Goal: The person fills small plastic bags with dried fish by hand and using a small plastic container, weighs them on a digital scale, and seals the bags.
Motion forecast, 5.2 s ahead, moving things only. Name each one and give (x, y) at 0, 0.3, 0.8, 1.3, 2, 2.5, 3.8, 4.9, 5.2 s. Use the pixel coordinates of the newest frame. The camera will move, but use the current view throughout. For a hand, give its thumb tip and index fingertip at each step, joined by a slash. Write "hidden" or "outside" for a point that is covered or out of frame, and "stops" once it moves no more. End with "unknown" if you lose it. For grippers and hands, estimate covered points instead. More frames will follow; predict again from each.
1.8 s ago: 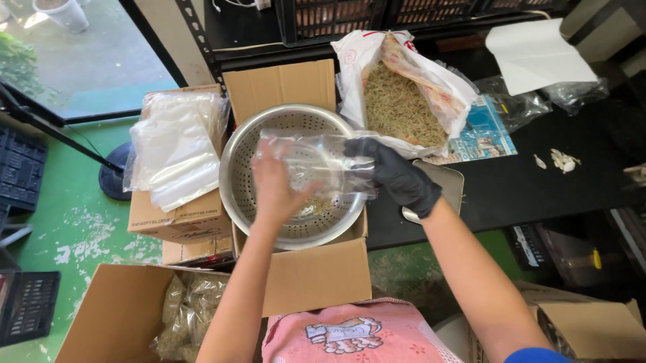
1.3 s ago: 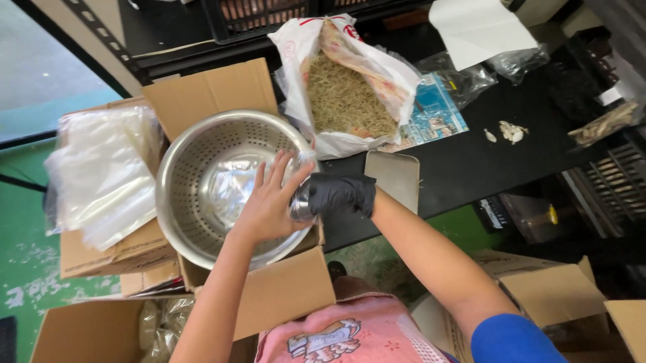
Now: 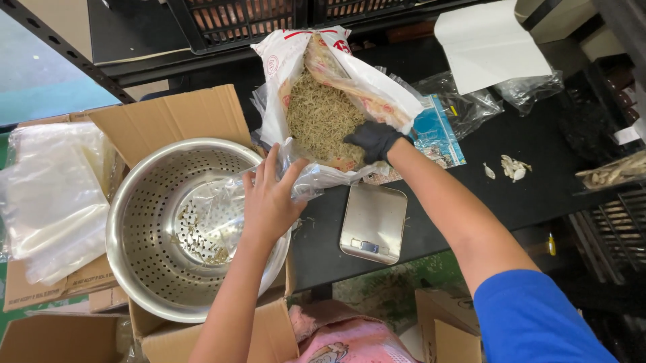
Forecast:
small clear plastic bag: (257, 197) (261, 201) (261, 191) (241, 185) (197, 223) (169, 252) (315, 171) (243, 193) (247, 180)
handful of dried fish: hidden hidden (344, 108) (336, 85) (194, 185) (226, 186) hidden hidden hidden
left hand: (302, 199)/(304, 162) (298, 204)/(297, 167) (292, 204)/(277, 165) (285, 195)/(250, 155) (226, 214)/(175, 179) (209, 247)/(138, 175) (343, 190)/(312, 156) (271, 186)/(237, 172) (276, 184)/(243, 168)
right hand: (365, 163)/(344, 141) (360, 155)/(350, 134) (345, 122)/(346, 98) (325, 84)/(329, 72) (188, 211)/(188, 175) (230, 185)/(229, 165) (367, 175)/(375, 155) (308, 149)/(312, 106) (284, 151)/(280, 114)

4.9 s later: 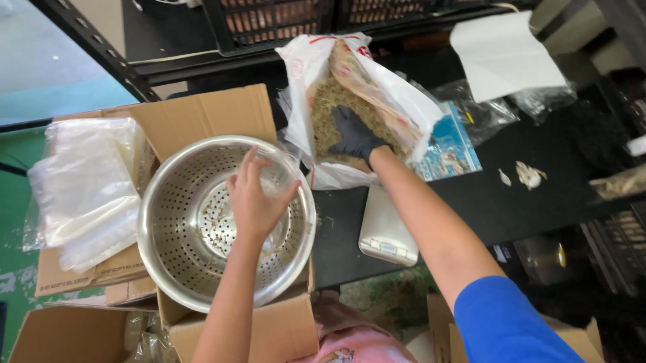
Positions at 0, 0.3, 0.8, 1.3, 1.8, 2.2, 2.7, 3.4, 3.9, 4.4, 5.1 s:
small clear plastic bag: (275, 187) (278, 175) (276, 172) (281, 172) (278, 174) (281, 169) (281, 168) (231, 214) (221, 222) (216, 225) (213, 232)
handful of dried fish: hidden hidden hidden hidden hidden (338, 116) (365, 104) (232, 137) (209, 182) (201, 188) (216, 179)
left hand: (301, 182)/(270, 166) (304, 180)/(275, 163) (300, 174)/(270, 160) (306, 176)/(276, 159) (303, 175)/(274, 158) (309, 173)/(277, 153) (309, 172)/(276, 148) (264, 210)/(214, 184) (244, 214)/(196, 196) (239, 214)/(189, 192) (236, 215)/(187, 199)
right hand: (328, 151)/(333, 109) (303, 152)/(301, 116) (310, 149)/(303, 117) (322, 159)/(307, 129) (328, 156)/(309, 122) (338, 130)/(331, 104) (354, 112)/(360, 85) (223, 152)/(225, 112) (202, 207)/(191, 176) (197, 220)/(174, 160) (226, 203)/(203, 171)

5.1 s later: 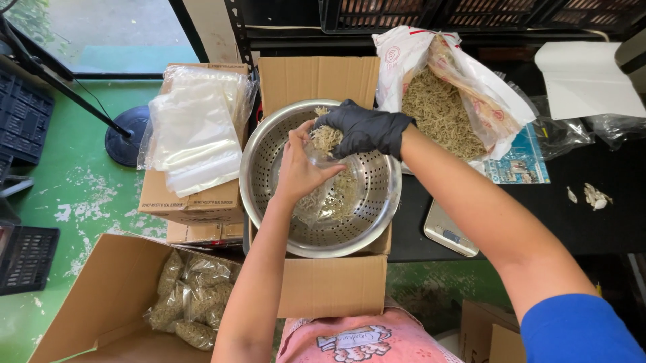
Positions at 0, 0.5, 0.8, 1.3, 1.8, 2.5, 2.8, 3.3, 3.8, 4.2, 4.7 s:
small clear plastic bag: (321, 179) (322, 177) (323, 177) (323, 174) (322, 186) (322, 181) (340, 175) (365, 160) (369, 158) (371, 157) (366, 160)
left hand: (343, 169)/(307, 145) (346, 166)/(307, 139) (349, 170)/(312, 142) (341, 182)/(314, 151) (329, 175)/(322, 171) (329, 175)/(324, 171) (349, 165)/(341, 163) (388, 145)/(380, 143) (385, 141)/(376, 139) (387, 142)/(379, 140) (382, 143)/(373, 142)
right hand: (330, 158)/(313, 127) (328, 143)/(309, 106) (320, 150)/(311, 137) (329, 129)/(331, 125) (325, 160)/(318, 152) (350, 126)/(330, 128) (423, 112)/(419, 105) (404, 145)/(420, 106) (418, 135)/(418, 114) (411, 137)/(418, 101) (428, 115)/(441, 93)

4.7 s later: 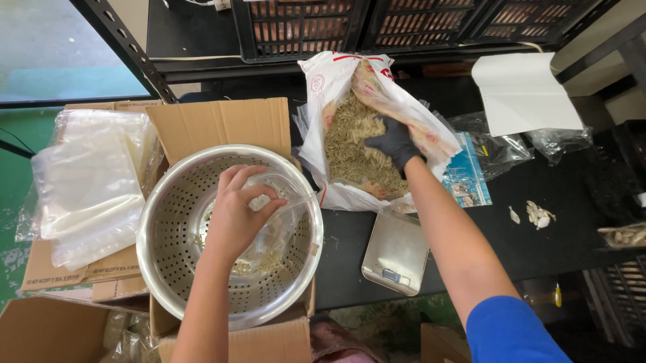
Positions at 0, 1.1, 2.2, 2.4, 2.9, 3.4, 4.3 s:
small clear plastic bag: (266, 224) (171, 260) (202, 262) (202, 265) (197, 267) (181, 258) (181, 250)
handful of dried fish: (371, 136) (254, 245) (205, 191) (202, 206) (202, 222) hidden hidden
left hand: (285, 203)/(274, 202) (153, 276)/(146, 271) (207, 254)/(203, 246) (202, 256)/(199, 244) (197, 263)/(200, 251) (175, 250)/(171, 243) (176, 240)/(172, 235)
right hand: (361, 145)/(376, 120) (248, 253)/(240, 205) (193, 230)/(198, 165) (195, 240)/(194, 192) (200, 233)/(203, 194) (241, 202)/(237, 190) (292, 240)/(266, 228)

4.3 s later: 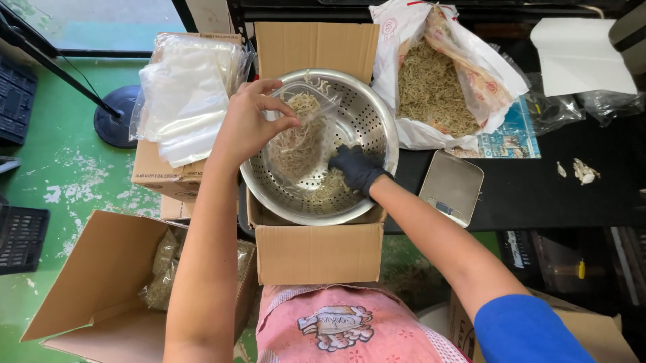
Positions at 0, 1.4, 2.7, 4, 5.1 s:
small clear plastic bag: (301, 133) (307, 153) (300, 127) (310, 129) (309, 159)
left hand: (298, 125)/(297, 118) (310, 156)/(312, 146) (307, 117)/(301, 118) (320, 118)/(315, 110) (316, 153)/(311, 152)
right hand: (346, 179)/(324, 165) (312, 117)/(305, 112) (351, 161)/(337, 151) (340, 184)/(333, 184) (310, 131)/(321, 139)

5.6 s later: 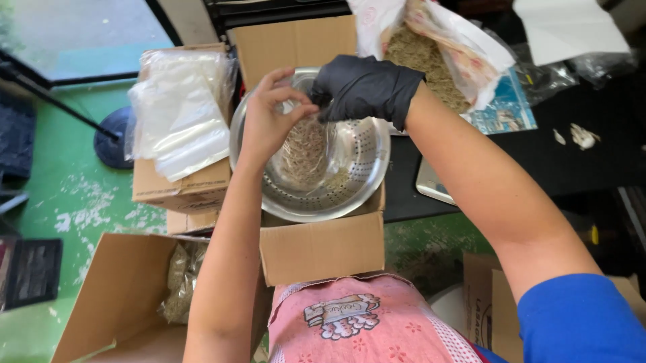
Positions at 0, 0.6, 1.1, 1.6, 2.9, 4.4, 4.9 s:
small clear plastic bag: (305, 143) (482, 141) (539, 154) (546, 159) (582, 195) (512, 135) (512, 135)
left hand: (316, 107)/(310, 107) (498, 126)/(494, 123) (424, 189)/(417, 169) (418, 187)/(412, 164) (410, 134)/(392, 125) (415, 125)/(401, 114) (403, 96)/(394, 75)
right hand: (316, 117)/(319, 109) (493, 126)/(515, 139) (558, 151)/(565, 157) (567, 164)/(580, 180) (615, 199)/(619, 196) (436, 110)/(432, 107) (387, 60)/(418, 42)

